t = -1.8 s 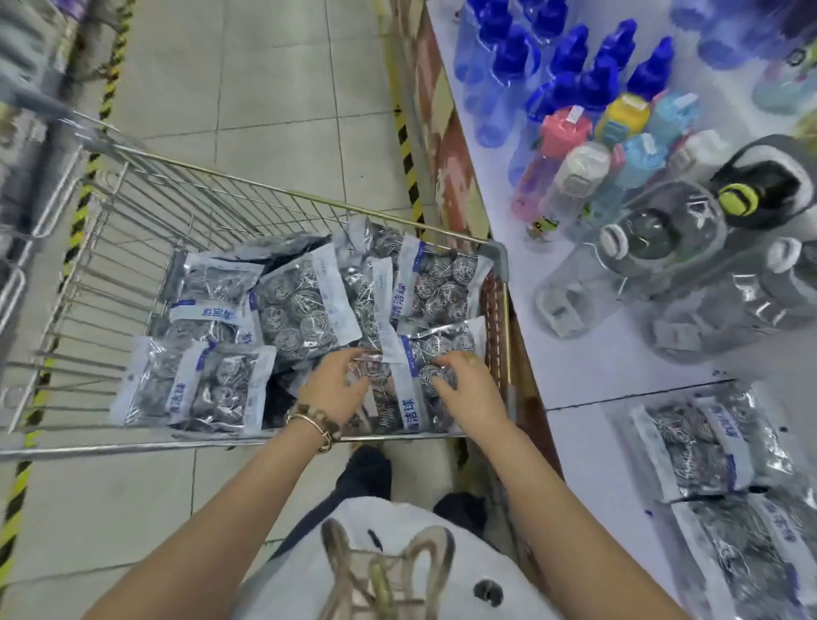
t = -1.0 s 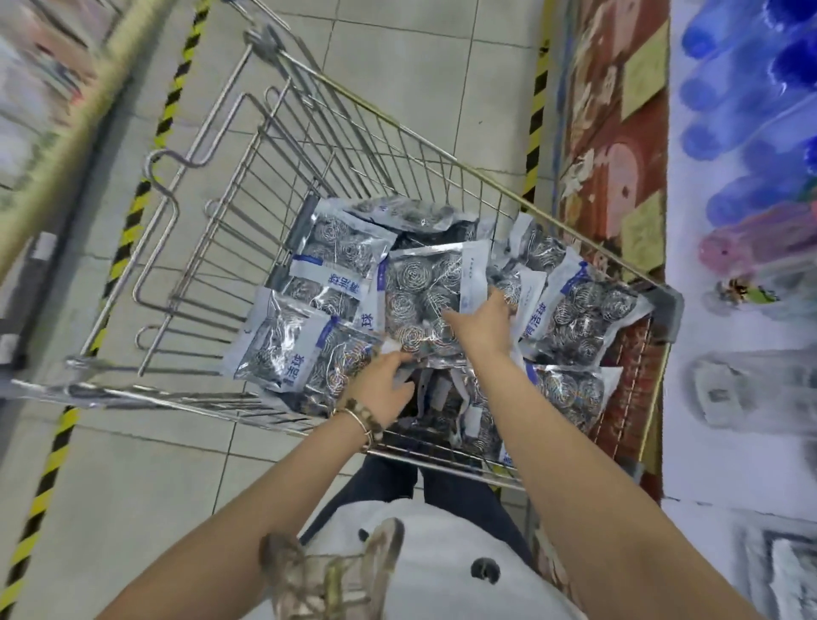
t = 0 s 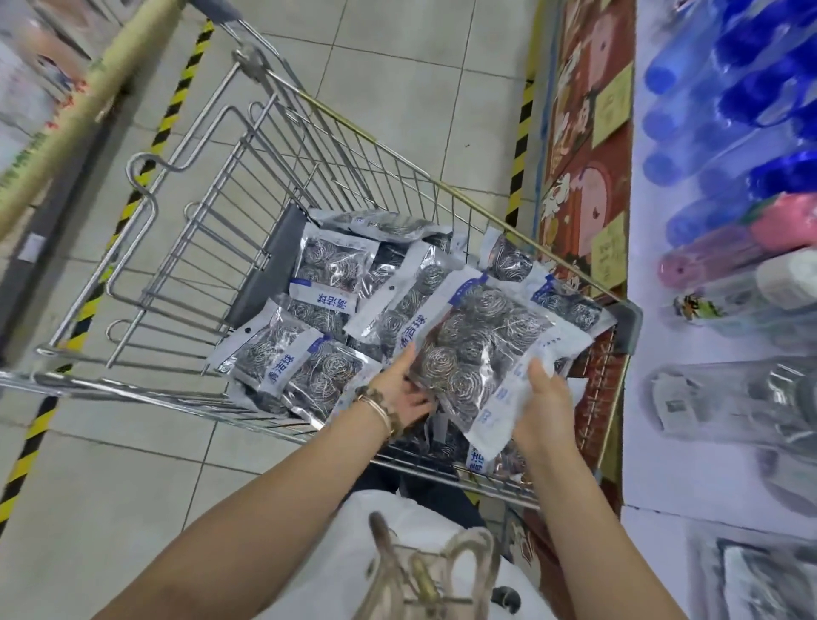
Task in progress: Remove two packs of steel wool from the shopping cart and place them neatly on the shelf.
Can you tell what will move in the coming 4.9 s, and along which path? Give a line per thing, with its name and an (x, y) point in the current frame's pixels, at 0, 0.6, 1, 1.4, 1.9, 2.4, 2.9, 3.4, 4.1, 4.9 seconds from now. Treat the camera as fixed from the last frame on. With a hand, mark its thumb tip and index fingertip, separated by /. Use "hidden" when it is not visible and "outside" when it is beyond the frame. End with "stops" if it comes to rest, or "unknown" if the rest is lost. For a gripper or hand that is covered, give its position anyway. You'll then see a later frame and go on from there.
silver steel wool pack: (475, 348) (376, 340) (326, 371) (319, 372) (353, 346) (447, 359) (584, 538) outside outside outside
silver steel wool pack: (406, 302) (406, 302) (426, 323) (425, 324) (461, 313) (607, 419) outside outside outside outside
left hand: (425, 340)/(419, 363) (371, 311)/(347, 320) (318, 337)/(304, 344) (302, 345)/(296, 345) (334, 321)/(333, 320) (441, 315)/(417, 306) (618, 495)/(595, 468) outside outside outside
right hand: (531, 361)/(524, 362) (473, 362)/(491, 358) (411, 308)/(426, 269) (414, 316)/(436, 299) (487, 309)/(505, 327) (641, 432)/(630, 452) outside outside outside unknown

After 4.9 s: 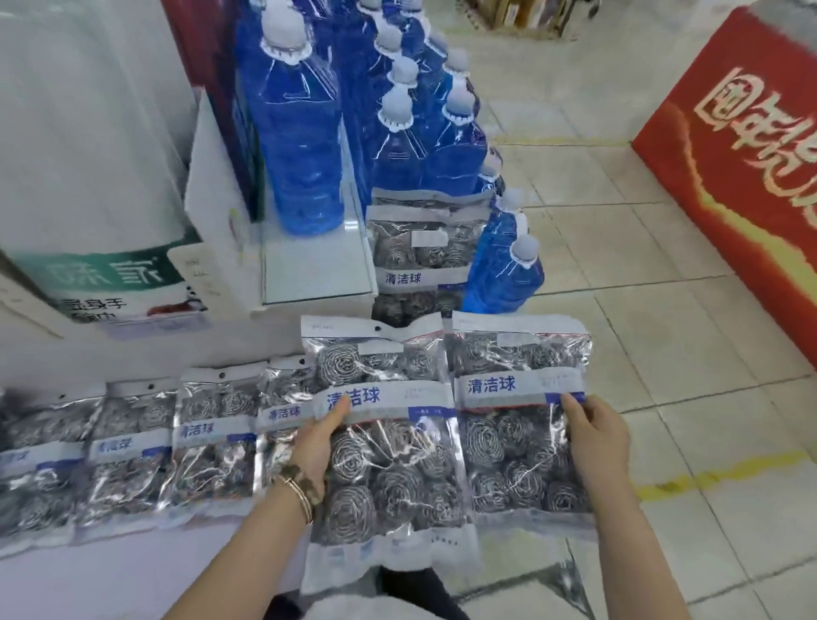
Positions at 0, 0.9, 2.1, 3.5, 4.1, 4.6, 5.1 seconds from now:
silver steel wool pack: (386, 444) (395, 424) (393, 419) (402, 386) (402, 386) hidden hidden
silver steel wool pack: (523, 418) (521, 395) (526, 384) (534, 400) hidden hidden hidden
left hand: (349, 390)/(337, 404) (383, 387)/(346, 389) (451, 397)/(426, 361) (293, 506)/(276, 482) outside outside unknown
right hand: (566, 395)/(571, 423) (547, 368)/(551, 378) (494, 378)/(504, 353) (352, 450)/(337, 424) outside outside outside

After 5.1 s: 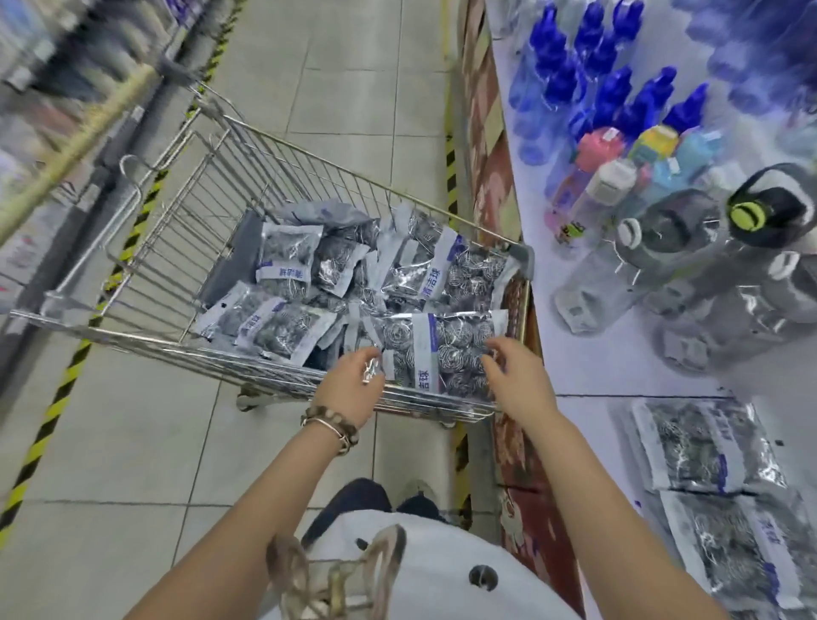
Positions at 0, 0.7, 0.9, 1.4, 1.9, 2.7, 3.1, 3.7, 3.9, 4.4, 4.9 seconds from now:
silver steel wool pack: (434, 352) (434, 352) (438, 342) (436, 299) (408, 273) (359, 292) (360, 295) (349, 272) (344, 272) (348, 265) (416, 304)
silver steel wool pack: (447, 268) (447, 268) (447, 268) (447, 268) (447, 268) (452, 266) (456, 278) (439, 241) (452, 231) (458, 290) (516, 383)
left hand: (381, 367)/(379, 346) (374, 327)/(367, 330) (392, 293)/(393, 307) (409, 225)/(409, 227) (386, 249)/(376, 249) (333, 270)/(328, 273) (334, 269)/(331, 275) (323, 238)/(320, 252) (319, 245)/(318, 250) (326, 236)/(323, 241) (408, 265)/(404, 261)
right hand: (484, 353)/(484, 336) (448, 312)/(451, 306) (437, 317)/(455, 288) (427, 279)/(435, 267) (424, 231)/(428, 242) (430, 260)/(458, 235) (434, 266)/(453, 259) (461, 227)/(467, 240) (470, 220)/(472, 233) (479, 252)/(505, 261) (569, 366)/(564, 371)

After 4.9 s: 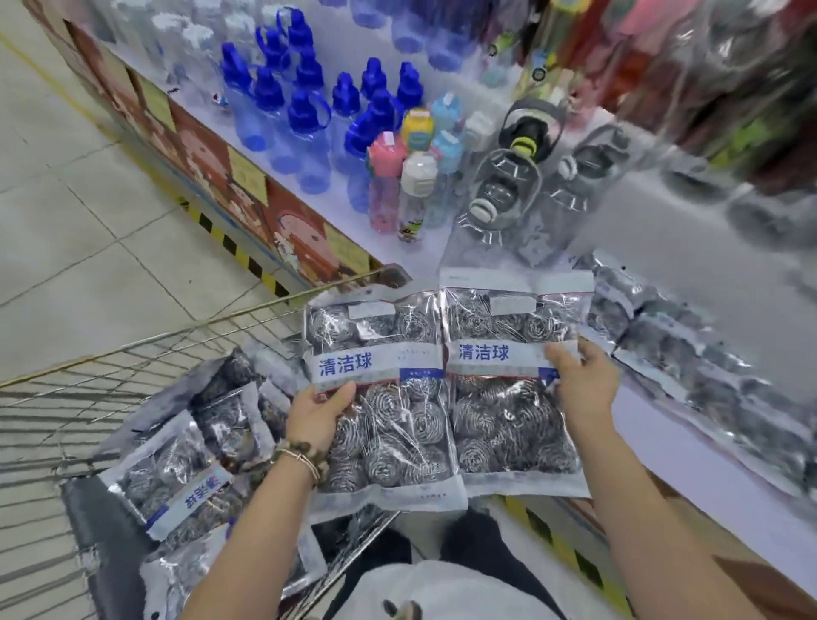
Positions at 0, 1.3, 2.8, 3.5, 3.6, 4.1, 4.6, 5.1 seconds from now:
silver steel wool pack: (380, 399) (802, 511) outside outside outside outside outside outside
silver steel wool pack: (516, 384) outside outside outside outside outside outside outside
left hand: (356, 378)/(350, 379) outside outside outside outside outside outside outside
right hand: (546, 341)/(546, 348) outside outside outside outside outside outside outside

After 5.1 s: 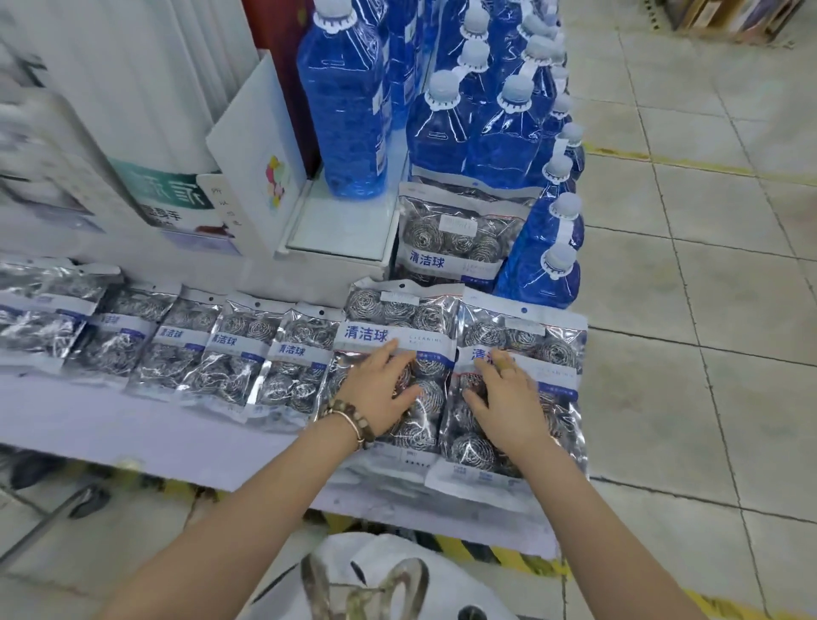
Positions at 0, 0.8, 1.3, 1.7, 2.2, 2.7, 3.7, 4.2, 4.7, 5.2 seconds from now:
left hand: (422, 385)/(417, 346) (138, 494)/(134, 470) outside outside outside outside outside outside outside outside
right hand: (465, 384)/(477, 353) (210, 451)/(211, 425) outside outside outside outside outside outside outside outside

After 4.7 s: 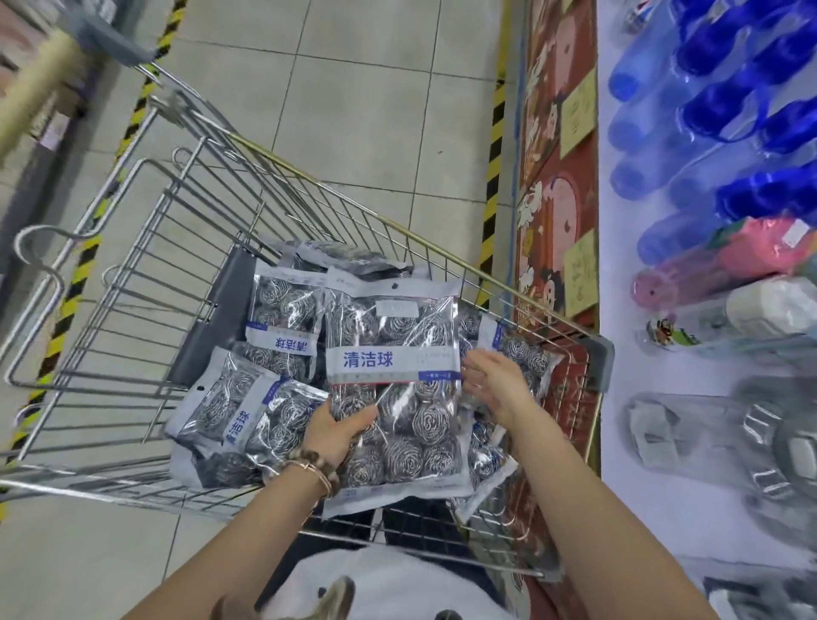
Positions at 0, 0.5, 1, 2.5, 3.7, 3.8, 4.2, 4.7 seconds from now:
silver steel wool pack: (393, 390) (381, 398) (372, 396) (437, 479) outside outside outside outside
silver steel wool pack: (508, 355) (486, 366) (479, 385) outside outside outside hidden hidden
left hand: (390, 398)/(351, 389) (377, 413)/(361, 414) (364, 408)/(343, 408) (405, 483)/(405, 440) outside outside outside unknown
right hand: (464, 356)/(464, 355) (470, 366)/(495, 320) (467, 373)/(488, 342) outside unknown

